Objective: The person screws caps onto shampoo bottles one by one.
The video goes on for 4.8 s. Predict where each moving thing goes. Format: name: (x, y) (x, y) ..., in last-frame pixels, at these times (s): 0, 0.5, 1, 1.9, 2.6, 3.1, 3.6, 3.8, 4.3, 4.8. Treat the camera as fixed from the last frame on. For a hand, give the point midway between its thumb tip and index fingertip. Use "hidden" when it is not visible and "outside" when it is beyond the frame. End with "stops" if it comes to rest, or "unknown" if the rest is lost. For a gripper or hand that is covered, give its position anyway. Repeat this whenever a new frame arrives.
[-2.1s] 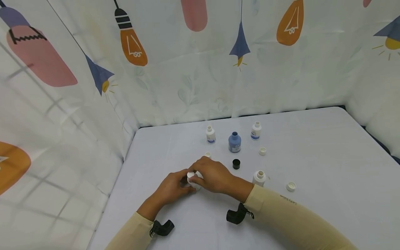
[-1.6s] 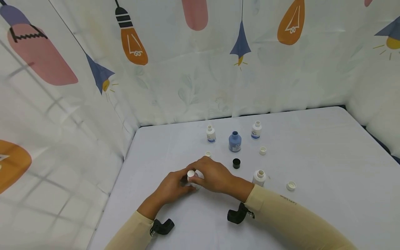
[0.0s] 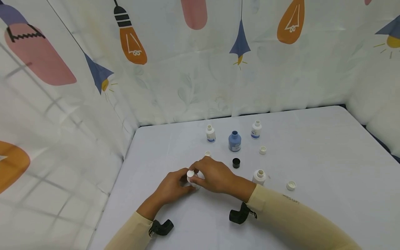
small white bottle: (194, 182) (191, 177) (186, 170) (172, 153) (168, 149) (165, 145) (163, 143) (162, 142) (161, 140) (161, 139)
white bottle cap: (190, 174) (188, 169) (182, 162) (169, 147) (166, 142) (162, 138) (160, 137) (159, 135) stops
left hand: (189, 184) (186, 180) (180, 172) (169, 158) (164, 153) (160, 149) (158, 147) (157, 146) (156, 143) (156, 142)
right hand: (183, 178) (189, 176) (203, 168) (235, 154) (253, 149) (258, 148) (261, 149) (262, 149) (266, 150) (269, 150)

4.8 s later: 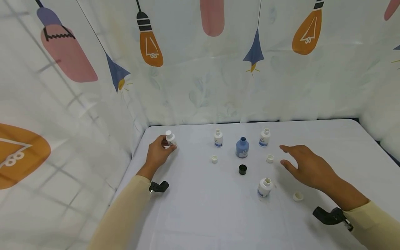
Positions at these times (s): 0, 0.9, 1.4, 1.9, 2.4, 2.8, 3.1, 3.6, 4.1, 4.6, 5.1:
left hand: (165, 142) (166, 140) (167, 140) (166, 139) (165, 139) (167, 143) (180, 148) (202, 160) (221, 175) (234, 182) (242, 188)
right hand: (278, 157) (278, 158) (279, 159) (279, 159) (280, 160) (283, 163) (285, 165) (287, 172) (287, 184) (290, 194) (292, 198)

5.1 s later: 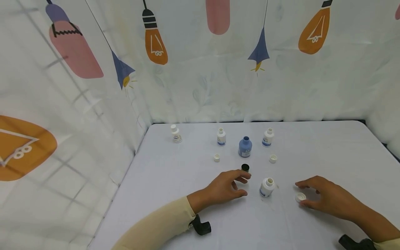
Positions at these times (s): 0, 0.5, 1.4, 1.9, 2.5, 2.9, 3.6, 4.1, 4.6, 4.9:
white bottle cap: (301, 197) (301, 197) (298, 193) (297, 191) (295, 188) (291, 184) (285, 180) (280, 180) stops
left hand: (244, 187) (251, 189) (258, 189) (261, 189) stops
right hand: (294, 199) (295, 203) (293, 199) (292, 197) (290, 193) (286, 190) (279, 186) (276, 186) (274, 186) (273, 186)

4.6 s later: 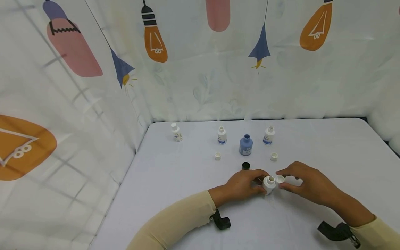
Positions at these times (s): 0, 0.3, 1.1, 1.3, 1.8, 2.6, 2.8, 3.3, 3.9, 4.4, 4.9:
white bottle cap: (279, 179) (279, 180) (280, 178) (279, 177) (276, 176) (272, 177) stops
right hand: (275, 185) (274, 185) (275, 182) (275, 182) (271, 180) (266, 182) stops

